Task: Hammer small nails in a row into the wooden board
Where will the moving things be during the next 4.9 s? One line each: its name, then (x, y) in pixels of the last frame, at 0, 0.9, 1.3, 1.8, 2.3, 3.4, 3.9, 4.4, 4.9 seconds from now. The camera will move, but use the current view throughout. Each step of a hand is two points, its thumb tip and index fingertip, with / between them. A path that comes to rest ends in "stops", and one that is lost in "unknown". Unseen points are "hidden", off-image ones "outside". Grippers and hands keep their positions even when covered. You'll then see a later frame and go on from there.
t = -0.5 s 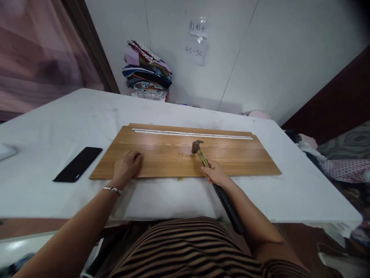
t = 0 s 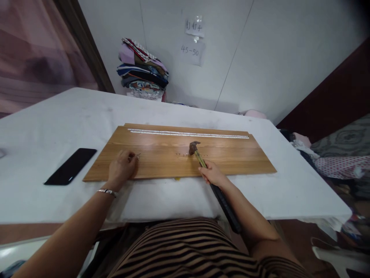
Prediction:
right hand: (196, 169)/(199, 167) (195, 167)/(198, 165) (192, 168)/(194, 166) (192, 168)/(193, 166) (191, 169)/(192, 166) (195, 169)/(198, 166) stops

